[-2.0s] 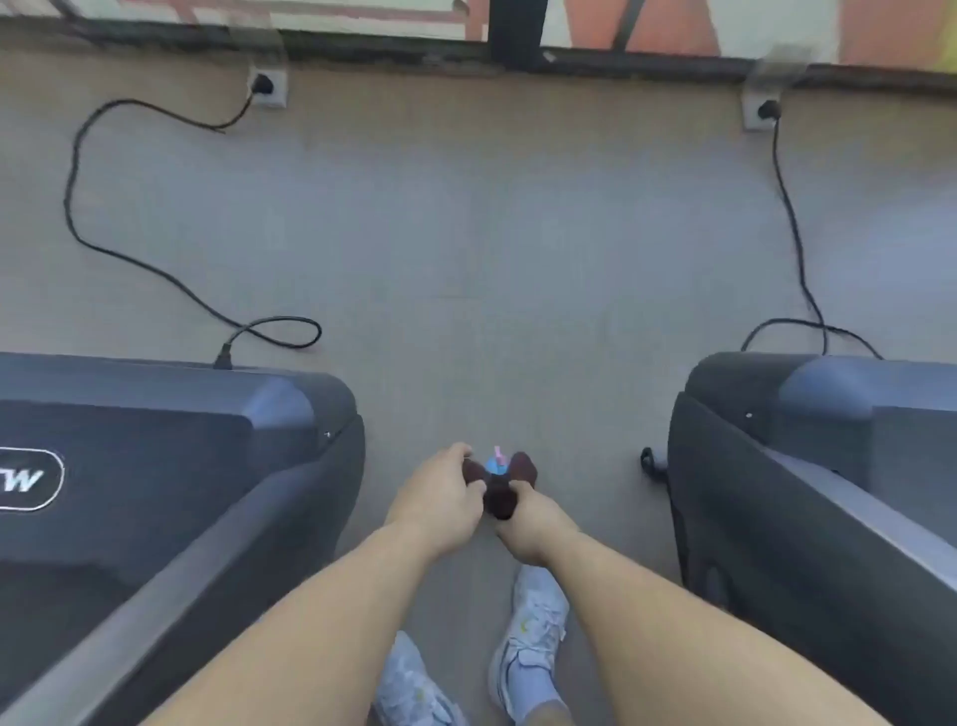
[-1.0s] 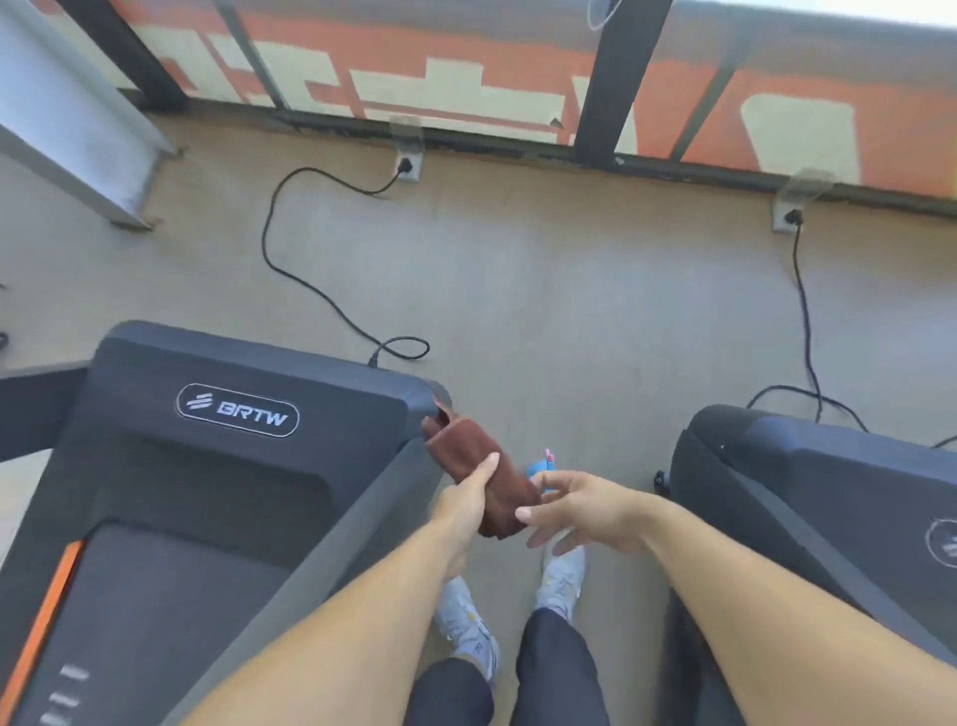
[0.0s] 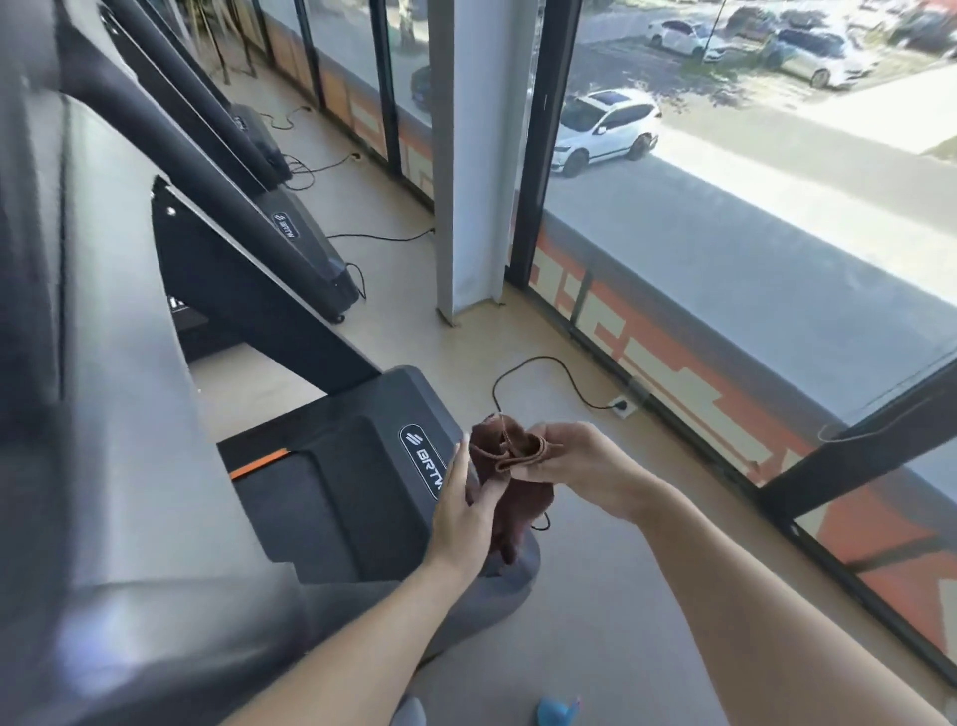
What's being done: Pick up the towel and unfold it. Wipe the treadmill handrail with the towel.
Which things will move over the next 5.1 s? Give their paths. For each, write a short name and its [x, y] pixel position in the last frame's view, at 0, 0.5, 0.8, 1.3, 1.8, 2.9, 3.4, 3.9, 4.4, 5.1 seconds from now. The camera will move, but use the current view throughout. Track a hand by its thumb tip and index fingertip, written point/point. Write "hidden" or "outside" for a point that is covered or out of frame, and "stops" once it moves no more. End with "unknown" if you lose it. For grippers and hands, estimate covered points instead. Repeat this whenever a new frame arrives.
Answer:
brown towel: [513, 486] [478, 535] [472, 634] outside outside hidden hidden hidden hidden hidden
left hand: [507, 467]/[489, 436] [505, 484]/[496, 480] [492, 635]/[487, 615] outside outside unknown
right hand: [511, 476]/[519, 464] [484, 476]/[463, 465] [490, 615]/[477, 614] outside outside unknown

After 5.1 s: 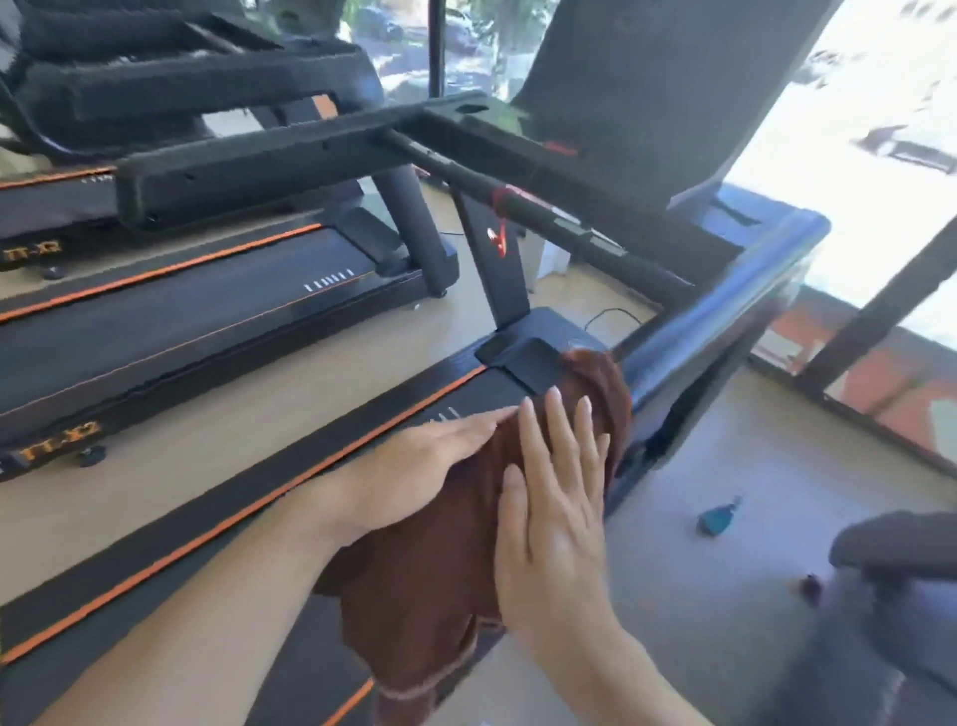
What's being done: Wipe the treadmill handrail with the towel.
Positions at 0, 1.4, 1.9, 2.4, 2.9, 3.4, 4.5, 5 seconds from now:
brown towel: [464, 539] [486, 482] [494, 467] [672, 330] [734, 248] [744, 244] [748, 250] [697, 300]
left hand: [487, 418]/[522, 408] [529, 427]/[544, 386] [482, 390]/[532, 384] [668, 239]/[692, 244] [669, 194]/[687, 190] [688, 173]/[704, 178] [634, 186]/[642, 193] [690, 214]/[709, 212]
right hand: [519, 461]/[529, 397] [539, 417]/[588, 367] [517, 401]/[582, 382] [716, 267]/[746, 251] [784, 203]/[806, 201] [732, 234]/[777, 232] [819, 205]/[841, 230] [744, 280]/[746, 306]

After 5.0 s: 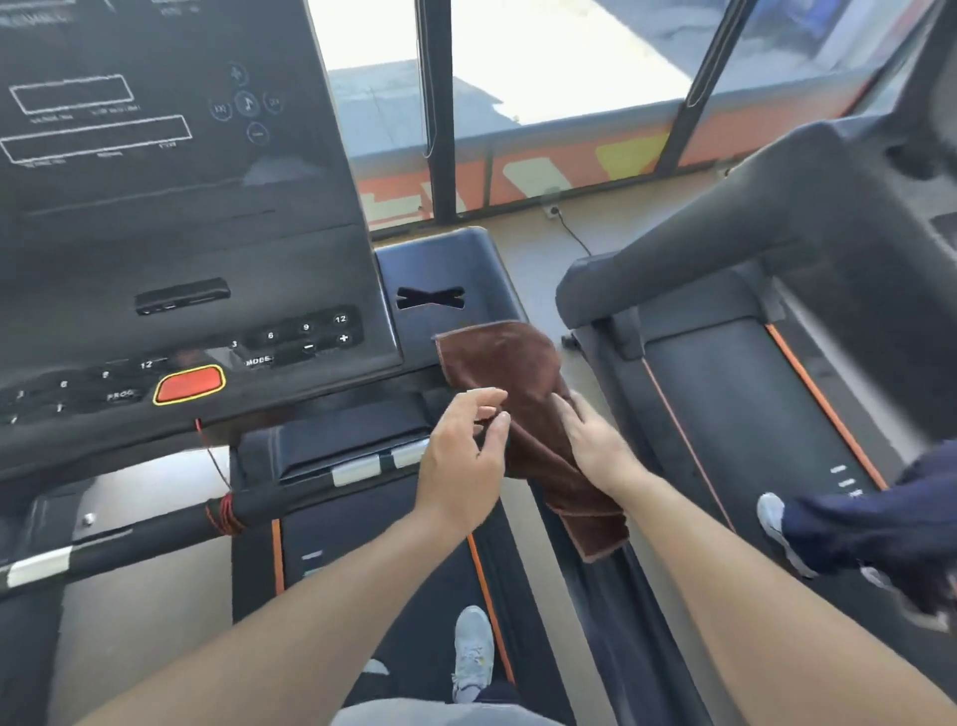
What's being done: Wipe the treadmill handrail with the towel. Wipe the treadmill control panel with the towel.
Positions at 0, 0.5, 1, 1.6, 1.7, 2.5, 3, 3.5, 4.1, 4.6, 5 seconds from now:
brown towel: [531, 427] [539, 491] [532, 430] [564, 539] [559, 538] [492, 418] [404, 370] [431, 371] [456, 373] [416, 490] [463, 437]
left hand: [502, 418]/[508, 398] [468, 503]/[477, 479] [426, 581]/[437, 566] [515, 670]/[528, 663] [513, 658]/[523, 649] [310, 450]/[320, 443] [304, 447]/[316, 436] [346, 410]/[349, 402] [365, 416]/[372, 398] [385, 456]/[398, 434] [370, 416]/[343, 387]
right hand: [556, 397]/[552, 390] [519, 485]/[537, 430] [538, 373]/[544, 353] [551, 544]/[565, 454] [554, 534]/[549, 460] [492, 347]/[482, 336] [370, 332]/[366, 295] [411, 335]/[421, 298] [463, 351]/[478, 350] [452, 410]/[452, 398] [489, 388]/[499, 327]

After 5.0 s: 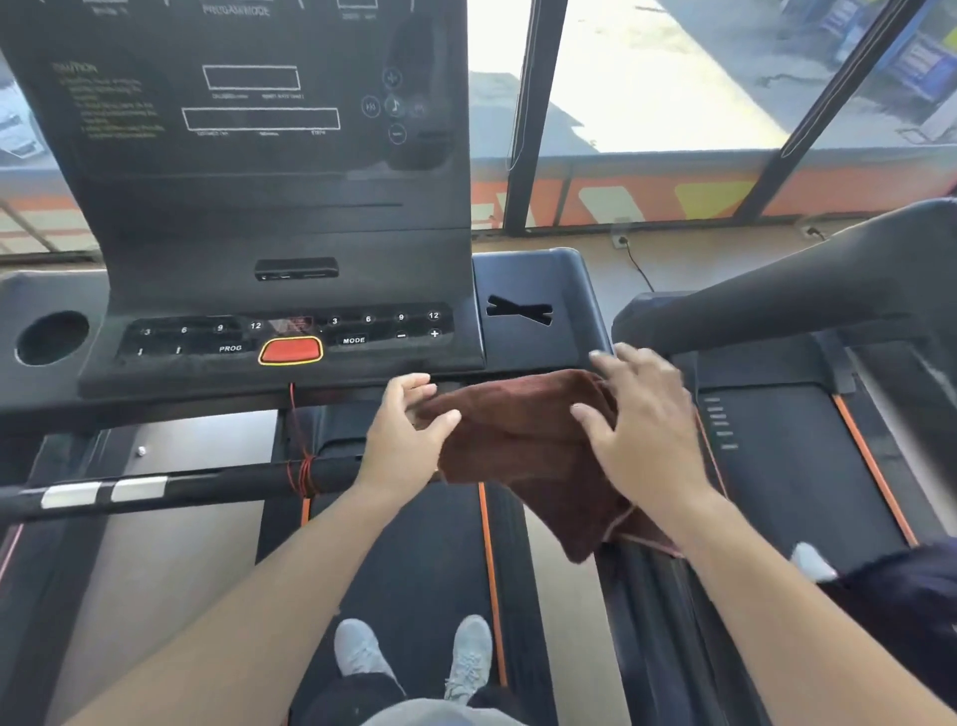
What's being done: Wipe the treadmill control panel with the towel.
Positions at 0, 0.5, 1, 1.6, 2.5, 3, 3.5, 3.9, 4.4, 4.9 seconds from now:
brown towel: [541, 452] [510, 462] [390, 484] [496, 471] [417, 466] [509, 463] [531, 457] [561, 390] [594, 435] [626, 522]
left hand: [455, 414]/[434, 381] [311, 482]/[321, 451] [297, 491]/[301, 442] [386, 460]/[375, 421] [308, 526]/[303, 458] [391, 498]/[387, 440] [465, 460]/[446, 422] [440, 473]/[418, 428] [521, 475]/[519, 475] [594, 505]/[590, 509]
right hand: [575, 409]/[595, 353] [472, 490]/[500, 449] [307, 484]/[349, 457] [497, 501]/[503, 470] [337, 498]/[342, 462] [510, 476]/[518, 450] [548, 482]/[536, 440] [557, 395]/[555, 391] [633, 469]/[607, 463] [636, 503]/[671, 444]

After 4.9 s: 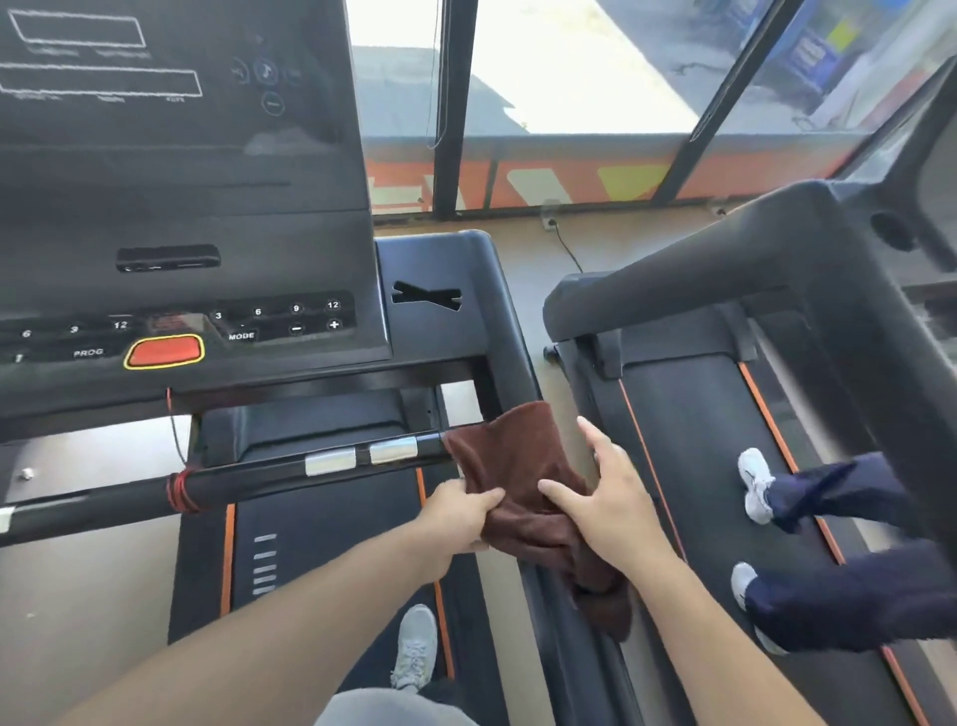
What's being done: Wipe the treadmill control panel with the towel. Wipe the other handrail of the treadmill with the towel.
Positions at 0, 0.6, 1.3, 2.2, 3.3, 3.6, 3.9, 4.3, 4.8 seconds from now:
brown towel: [535, 501] [334, 536] outside outside outside outside outside outside [44, 547]
left hand: [505, 488]/[504, 492] [298, 485]/[316, 470] outside outside outside outside outside outside outside
right hand: [542, 482]/[576, 422] [365, 526]/[334, 478] outside outside outside outside outside outside [19, 552]/[56, 496]

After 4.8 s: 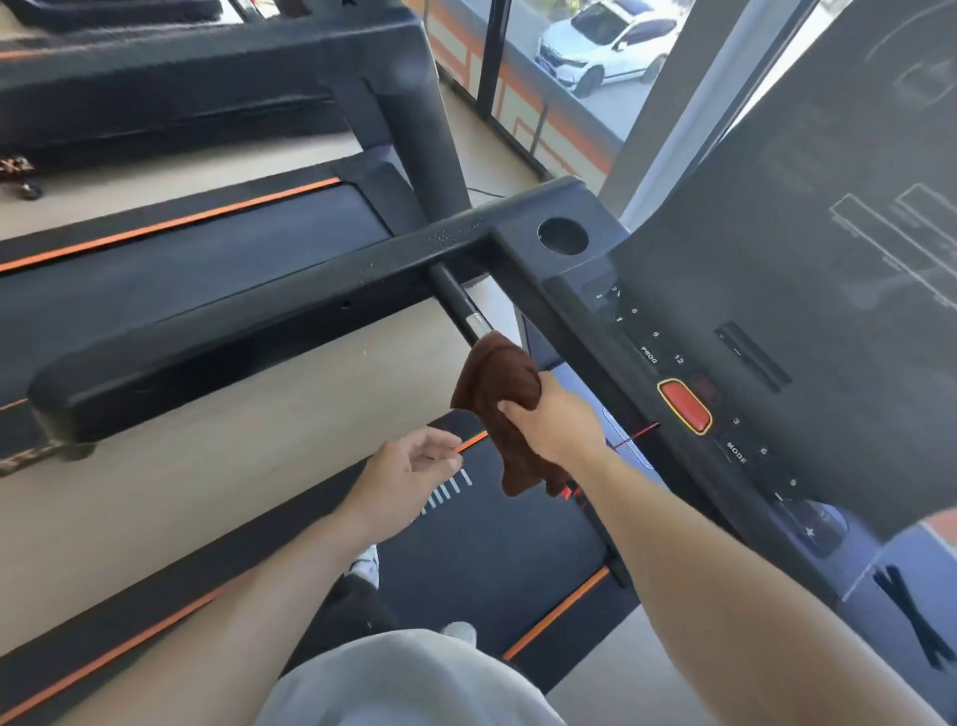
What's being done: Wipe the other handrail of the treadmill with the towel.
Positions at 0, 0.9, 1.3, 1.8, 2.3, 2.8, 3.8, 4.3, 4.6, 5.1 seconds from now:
brown towel: [504, 407] [280, 259] [132, 280] [79, 343] [153, 382] [118, 381] [152, 360] [114, 368] [232, 312] [373, 283]
left hand: [457, 458]/[462, 446] [260, 228]/[261, 291] [101, 227]/[102, 276] outside [31, 460]/[15, 443] outside outside outside [125, 308]/[126, 298] [207, 330]/[204, 316]
right hand: [503, 401]/[533, 390] [291, 305]/[279, 227] [160, 301]/[191, 291] [82, 304]/[96, 257] [94, 424]/[50, 360] [47, 362]/[106, 367] [140, 412]/[85, 392] [28, 375]/[71, 374] [235, 317]/[243, 306] [393, 298]/[350, 247]

